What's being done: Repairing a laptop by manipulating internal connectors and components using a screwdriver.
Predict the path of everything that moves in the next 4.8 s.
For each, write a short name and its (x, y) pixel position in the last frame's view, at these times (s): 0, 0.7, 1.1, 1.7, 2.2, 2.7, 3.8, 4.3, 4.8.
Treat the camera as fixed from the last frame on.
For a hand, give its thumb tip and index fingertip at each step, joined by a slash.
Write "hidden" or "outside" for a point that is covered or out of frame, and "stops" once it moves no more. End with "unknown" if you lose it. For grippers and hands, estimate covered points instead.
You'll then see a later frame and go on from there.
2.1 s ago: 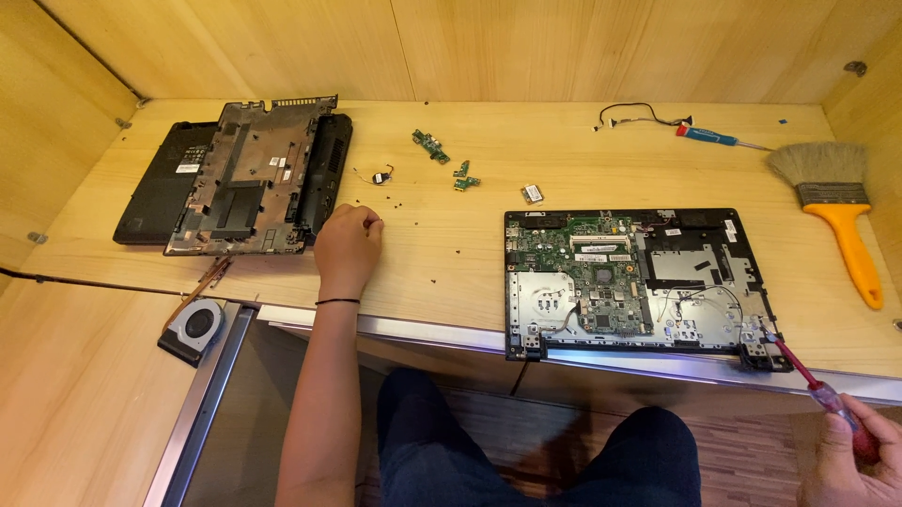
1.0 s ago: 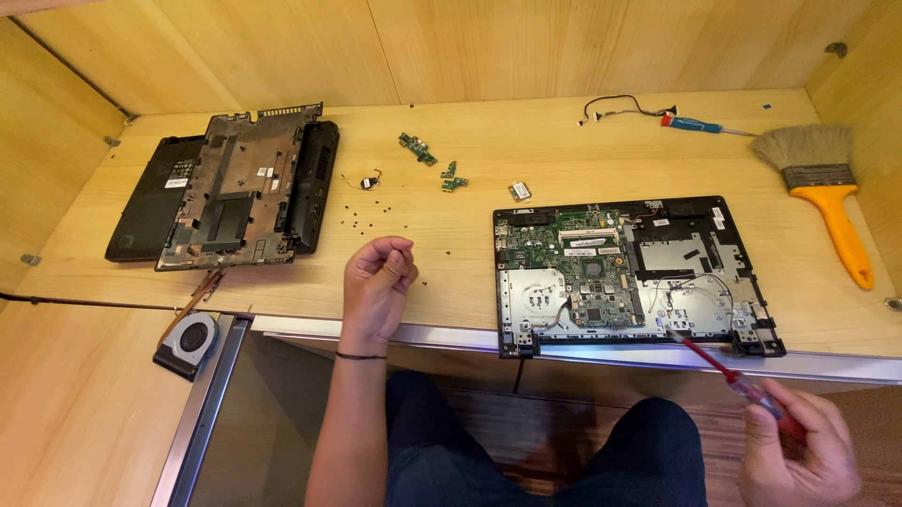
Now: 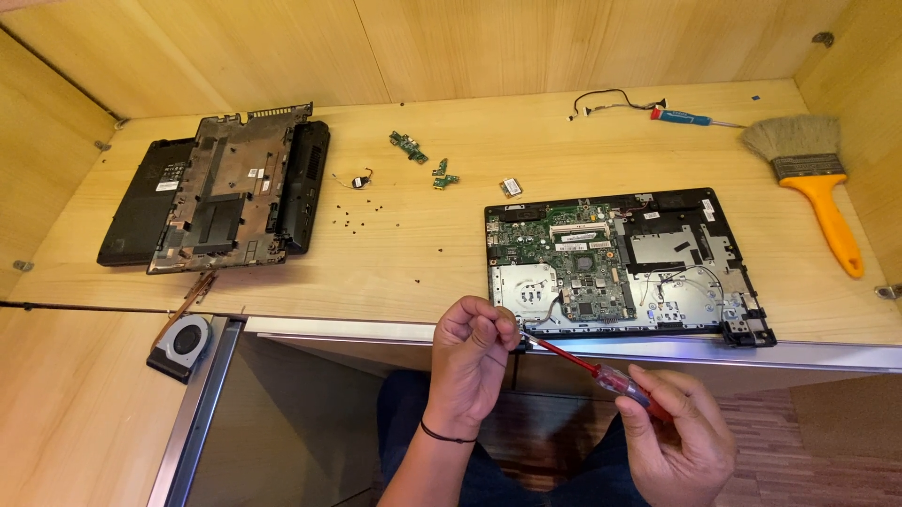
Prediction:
red-handled screwdriver: (609, 377) (605, 394) (622, 398) (646, 394) (649, 403) (674, 376) (673, 212) (644, 208) (630, 189)
left hand: (489, 321)/(492, 316) (514, 345)/(514, 344) (509, 345)/(513, 343) (532, 361)/(534, 361) (537, 361)/(537, 360) (555, 363)/(543, 317) (613, 351)/(616, 305) (562, 301)/(583, 273) (634, 212)/(635, 202)
right hand: (619, 396)/(637, 369) (621, 413)/(636, 385) (638, 421)/(656, 394) (697, 426)/(707, 405) (681, 428)/(722, 415) (712, 394)/(748, 380) (667, 203)/(682, 186) (627, 200)/(650, 185) (629, 201)/(654, 181)

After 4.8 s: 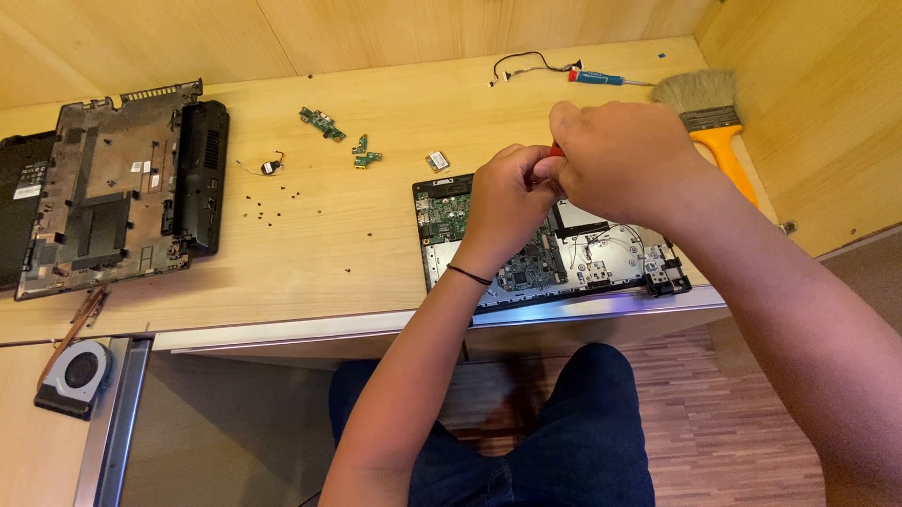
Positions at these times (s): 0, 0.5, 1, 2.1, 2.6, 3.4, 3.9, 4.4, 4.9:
red-handled screwdriver: (552, 158) (548, 189) (544, 191) (548, 173) (554, 172) (554, 175) (558, 168) (555, 168) (549, 166)
left hand: (559, 180)/(559, 170) (559, 179)/(556, 175) (543, 176)/(541, 171) (556, 181)/(555, 167) (561, 186)/(557, 166) (556, 175)/(545, 162) (558, 184)/(552, 159) (550, 182)/(553, 164) (554, 182)/(552, 170)
right hand: (552, 170)/(574, 148) (547, 165)/(562, 149) (523, 172)/(544, 149) (566, 163)/(561, 158) (558, 158)/(580, 153) (586, 165)/(555, 165) (577, 167)/(552, 164) (575, 168)/(557, 166) (562, 160)/(565, 158)

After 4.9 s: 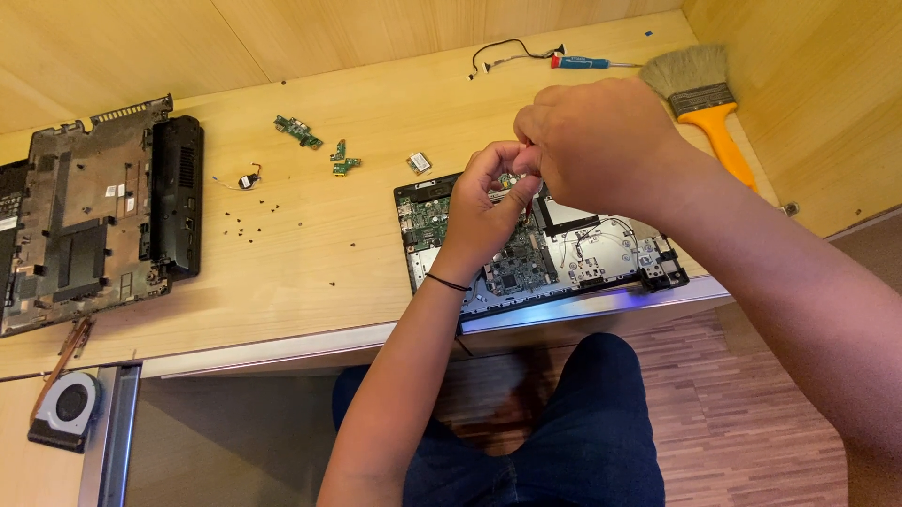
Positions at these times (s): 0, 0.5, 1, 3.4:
red-handled screwdriver: (530, 162) (527, 155) (517, 159) (408, 289)
left hand: (536, 179)/(533, 166) (540, 184)/(532, 168) (522, 174)/(529, 159) (370, 312)/(376, 291)
right hand: (543, 155)/(546, 152) (528, 159)/(549, 150) (719, 180)/(728, 156) (555, 380)/(549, 304)

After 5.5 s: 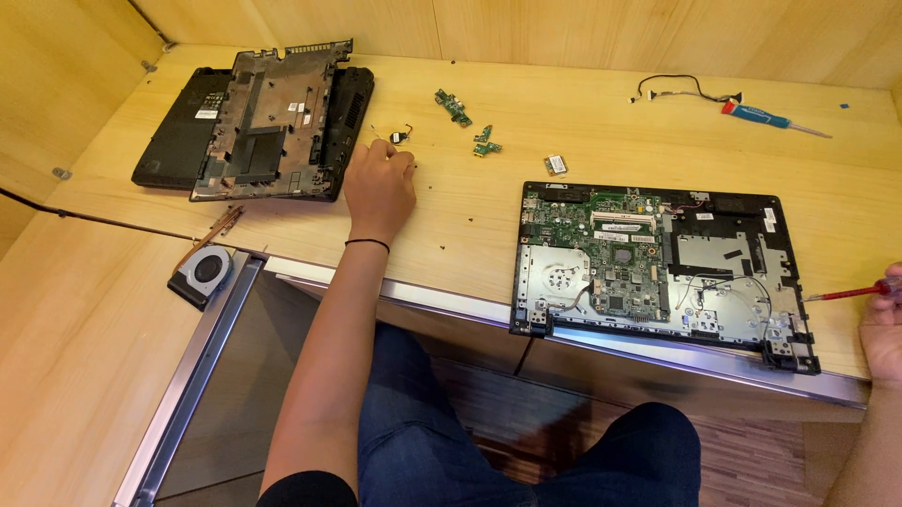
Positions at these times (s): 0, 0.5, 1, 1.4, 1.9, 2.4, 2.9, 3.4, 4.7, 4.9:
red-handled screwdriver: (877, 289) (877, 288) (877, 287) (877, 286) (901, 297) (710, 428) (672, 459) (676, 455) (687, 419) (692, 395)
tiny black screw: (443, 248) (443, 248) (443, 248) (443, 248) (443, 250) (526, 345) (543, 367) (544, 368) (565, 362) hidden
left hand: (405, 164)/(408, 165) (410, 170)/(417, 173) (412, 184)/(426, 177) (440, 254)/(447, 244) (438, 248)/(442, 249) (516, 346)/(512, 340) (537, 360)/(535, 363) (541, 362)/(537, 362) (564, 361)/(560, 360) (573, 361)/(567, 327)

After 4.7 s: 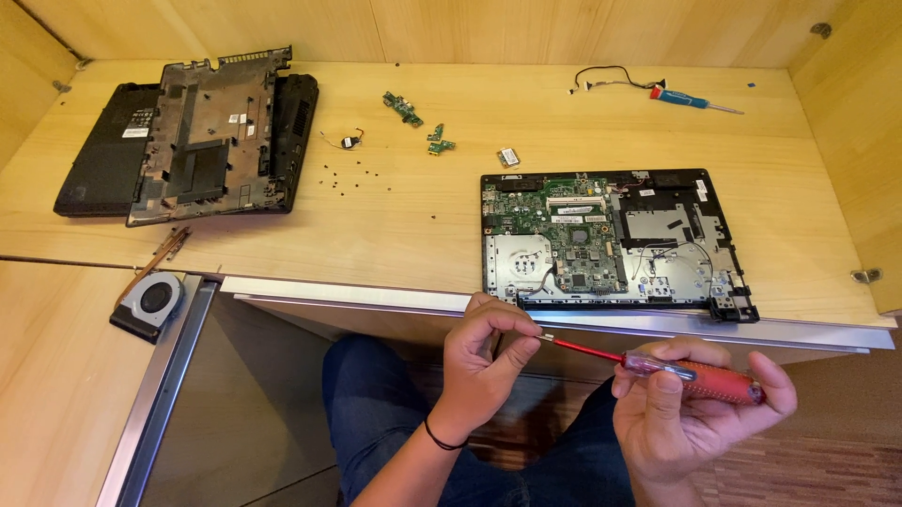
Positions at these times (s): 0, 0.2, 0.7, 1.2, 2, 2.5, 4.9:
red-handled screwdriver: (653, 368) (654, 347) (644, 207) (612, 192) (587, 193) (604, 191) hidden
left hand: (538, 334)/(534, 333) (546, 332)/(537, 302) (508, 237)/(511, 188) (502, 233)/(509, 191) (502, 235)/(513, 203) (530, 230)/(534, 213) (374, 180)/(374, 179)
right hand: (667, 365)/(749, 368) (671, 344)/(750, 342) (636, 198)/(690, 163) (602, 187)/(643, 146) (575, 191)/(603, 146) (594, 186)/(642, 143) unknown

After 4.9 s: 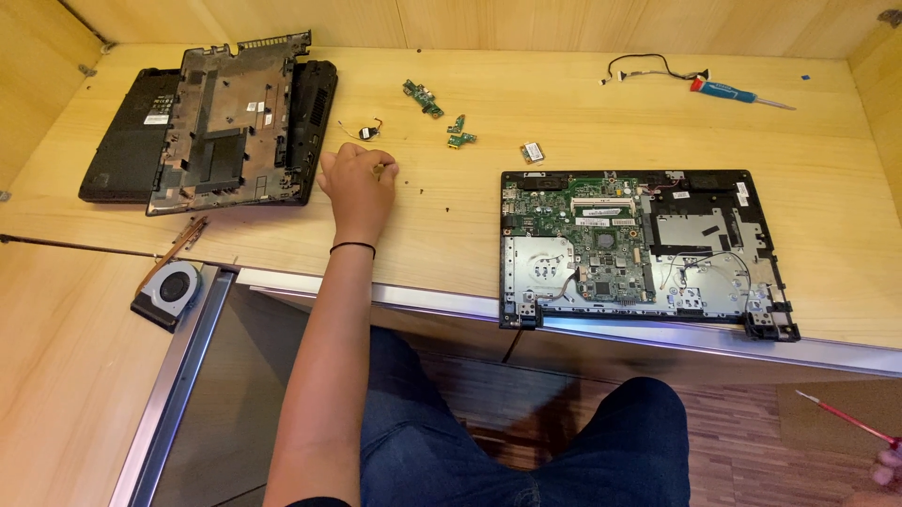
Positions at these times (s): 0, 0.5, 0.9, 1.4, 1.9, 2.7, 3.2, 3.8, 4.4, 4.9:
red-handled screwdriver: hidden hidden hidden (874, 453) (883, 479) (864, 464) (776, 469) (702, 472) (695, 444) (737, 427)
left hand: (392, 171)/(392, 169) (392, 170)/(388, 172) (389, 171)/(390, 167) (408, 194)/(411, 190) (412, 194)/(414, 195) (446, 203)/(443, 209) (522, 376)/(527, 372) (546, 398)/(556, 393) (530, 334)/(529, 336) (409, 169)/(414, 160)

